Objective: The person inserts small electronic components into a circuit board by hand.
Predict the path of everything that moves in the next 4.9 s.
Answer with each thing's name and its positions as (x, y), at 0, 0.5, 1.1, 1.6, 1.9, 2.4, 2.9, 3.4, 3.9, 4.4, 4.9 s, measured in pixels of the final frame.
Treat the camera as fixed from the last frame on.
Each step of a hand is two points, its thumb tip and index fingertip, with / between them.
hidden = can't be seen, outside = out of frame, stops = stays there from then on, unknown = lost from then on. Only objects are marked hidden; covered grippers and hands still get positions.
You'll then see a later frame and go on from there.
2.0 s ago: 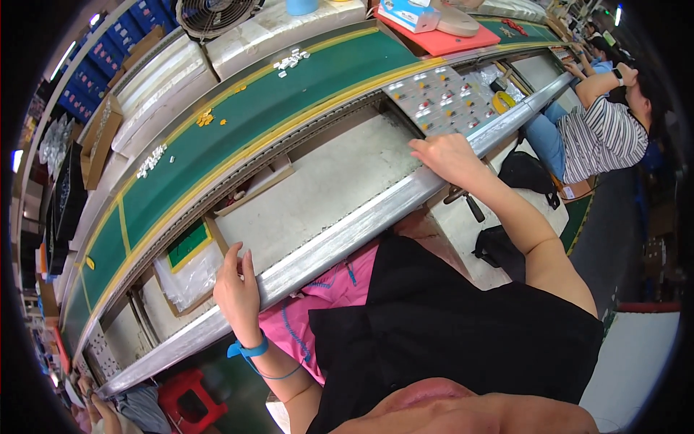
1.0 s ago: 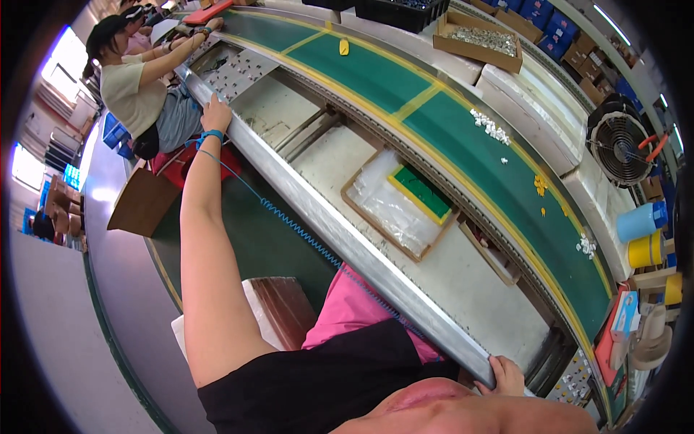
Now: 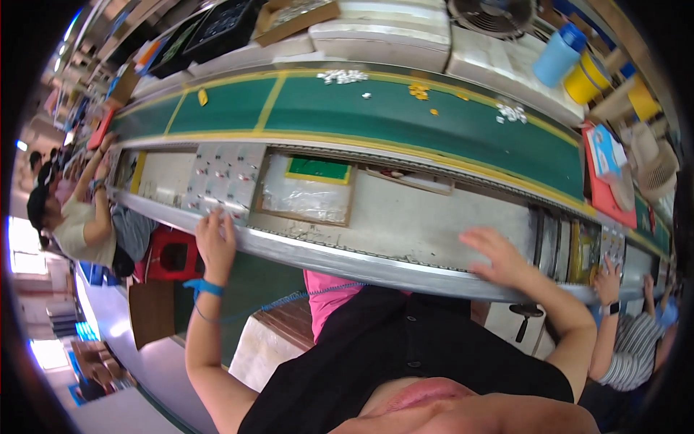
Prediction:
circuit board panel: (224, 179) (407, 217) stops
bunch of yellow disc capacitors: (418, 91) (418, 91) (421, 91) (424, 92) (425, 92) (413, 102) (372, 143) (351, 159) (355, 157) (349, 163) (342, 169)
yellow disc capacitors: hidden hidden hidden hidden (447, 120) (473, 116) (455, 146) (444, 160) (443, 162) (434, 170) (401, 174)
left hand: (228, 219)/(222, 211) (386, 188)/(397, 173) (425, 108)/(428, 102) (425, 108)/(424, 106) (425, 100)/(424, 97) (409, 88)/(412, 90) (372, 135)/(374, 135) (350, 165)/(349, 159) (354, 165)/(353, 159) (361, 167)/(360, 162) (336, 159)/(341, 150)
right hand: (471, 267)/(464, 236) (432, 112)/(424, 97) (455, 132)/(447, 124) (455, 119)/(454, 115) (454, 124)/(452, 118) (476, 115)/(469, 108) (460, 147)/(452, 141) (448, 162)/(440, 158) (448, 162)/(440, 159) (438, 170)/(432, 165) (407, 174)/(404, 171)

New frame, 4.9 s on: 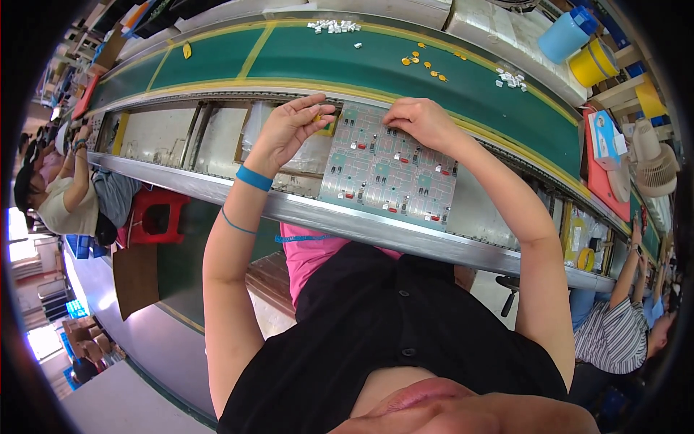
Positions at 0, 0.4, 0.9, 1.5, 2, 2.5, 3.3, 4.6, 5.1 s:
bunch of yellow disc capacitors: (323, 117) (320, 119) (324, 129) (326, 154) hidden hidden (351, 148) hidden hidden
yellow disc capacitors: (386, 125) (384, 126) (380, 128) (408, 114) (411, 127) (425, 131) (424, 139) hidden hidden
left hand: (317, 106)/(323, 98) (314, 108)/(322, 106) (321, 127)/(327, 122) (324, 160)/(324, 155) (330, 160)/(331, 155) (321, 148)/(325, 132) (343, 146)/(351, 145) (368, 168)/(367, 160) (371, 169)/(376, 164)
right hand: (392, 125)/(389, 122) (390, 124)/(387, 122) (394, 129)/(386, 129) (420, 118)/(405, 103) (417, 121)/(408, 107) (429, 131)/(427, 127) (432, 137)/(427, 136) (448, 81)/(444, 73) (424, 175)/(420, 173)

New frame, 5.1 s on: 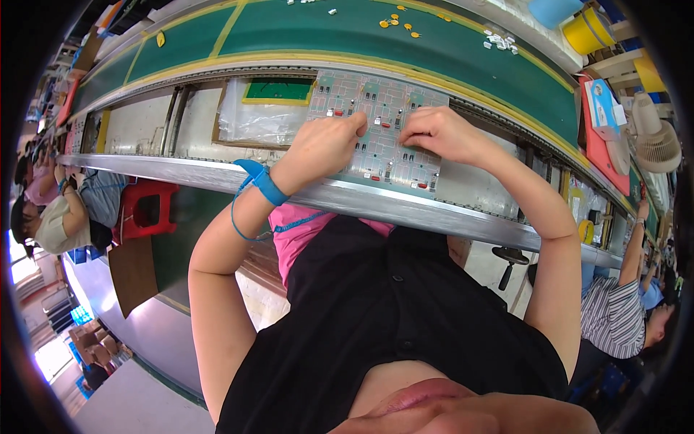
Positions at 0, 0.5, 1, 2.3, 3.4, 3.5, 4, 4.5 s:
left hand: (352, 137)/(357, 131) (352, 136)/(356, 131) (346, 67)/(344, 64) (397, 34)/(394, 32) unknown
right hand: (410, 140)/(406, 138) (410, 148)/(404, 145) (411, 150)/(403, 148) (477, 47)/(478, 44) (496, 53)/(497, 44) (494, 49)/(495, 43) (492, 53)/(497, 50) (428, 71)/(424, 67)

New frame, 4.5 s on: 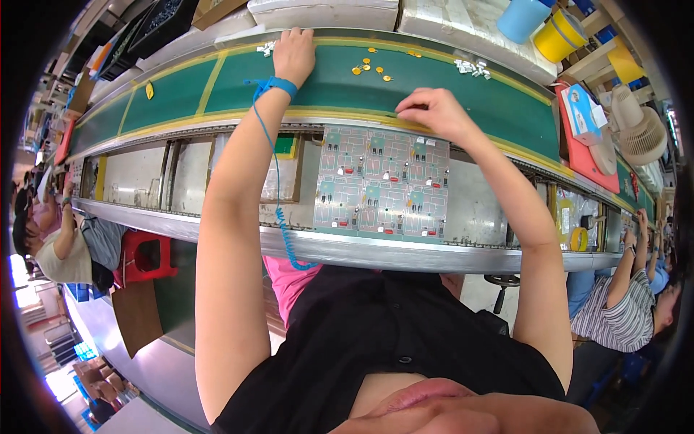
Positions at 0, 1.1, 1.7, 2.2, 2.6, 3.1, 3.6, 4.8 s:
bunch of white connectors: hidden (342, 65) (382, 123) (386, 127) (359, 115) (322, 100) (323, 117) (341, 125)
bunch of white connectors: hidden hidden (469, 67) (475, 70) (411, 85) (347, 126) hidden (394, 100)
left hand: (314, 43)/(312, 39) (337, 57)/(343, 54) (376, 120)/(379, 119) (380, 130)/(384, 125) (335, 98)/(344, 96) (313, 98)/(325, 104) (320, 107)/(323, 105) (338, 124)/(338, 124)
right hand: (405, 114)/(401, 110) (443, 75)/(445, 70) (452, 79)/(457, 77) (477, 60)/(471, 67) (413, 71)/(408, 75) (352, 127)/(348, 125) (353, 129)/(347, 125) (376, 104)/(370, 96)

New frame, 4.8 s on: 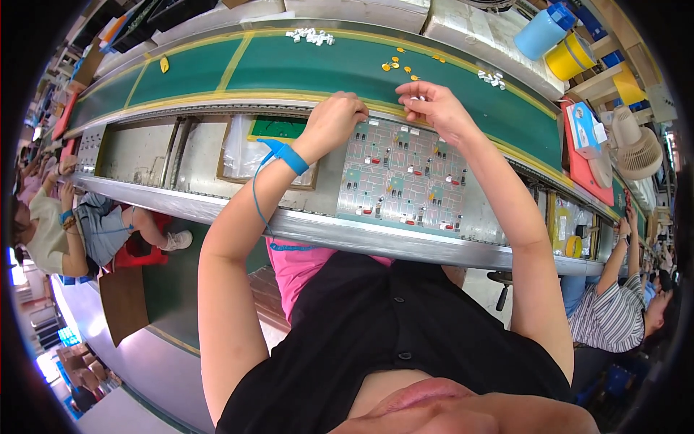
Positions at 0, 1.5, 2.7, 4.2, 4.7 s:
bunch of white connectors: (418, 99) (375, 164) (420, 169) (413, 175) hidden
bunch of white connectors: hidden (331, 56) (333, 98) (356, 160) (336, 141)
left hand: (362, 117)/(361, 116) (330, 58)/(330, 52) (332, 87)/(336, 88) (347, 165)/(352, 162) (342, 136)/(350, 130)
right hand: (402, 100)/(396, 93) (385, 174)/(381, 167) (425, 172)/(419, 161) (420, 178)/(418, 170) (415, 178)/(415, 172)

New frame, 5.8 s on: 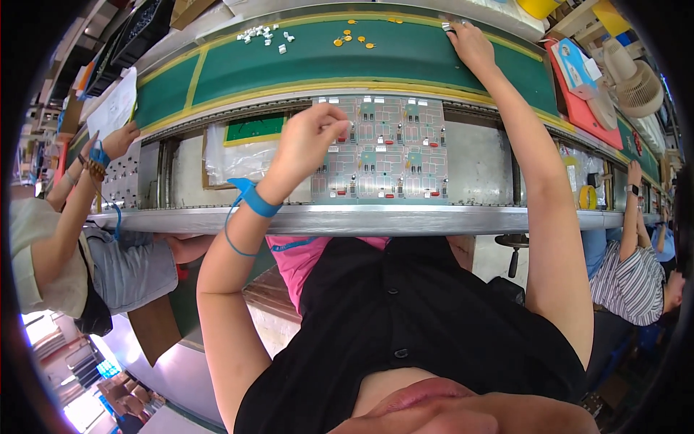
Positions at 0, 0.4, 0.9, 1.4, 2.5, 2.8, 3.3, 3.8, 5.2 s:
circuit board panel: (380, 150) (380, 150) (380, 150) (380, 150) (380, 150) (380, 150) (375, 143) (368, 139) (571, 168)
circuit board panel: (121, 176) (121, 176) (121, 176) (121, 176) (121, 176) (121, 176) (121, 176) (166, 166) (311, 150)
bunch of white connectors: (347, 126) (372, 142) (364, 124) (374, 115) hidden hidden hidden hidden hidden
left hand: (344, 125)/(346, 123) (366, 145)/(365, 145) (356, 124)/(362, 116) (369, 117)/(375, 118) (414, 148)/(415, 144) (411, 151)/(415, 145) (276, 162)/(274, 148) (139, 192)/(130, 191) (219, 147)/(217, 134)
right hand: (450, 32)/(453, 27) (454, 23)/(457, 21) (430, 126)/(430, 121) (432, 156)/(425, 149) (450, 135)/(446, 125) (451, 137)/(447, 127) (375, 210)/(358, 198) (320, 217)/(308, 185) (391, 52)/(370, 42)

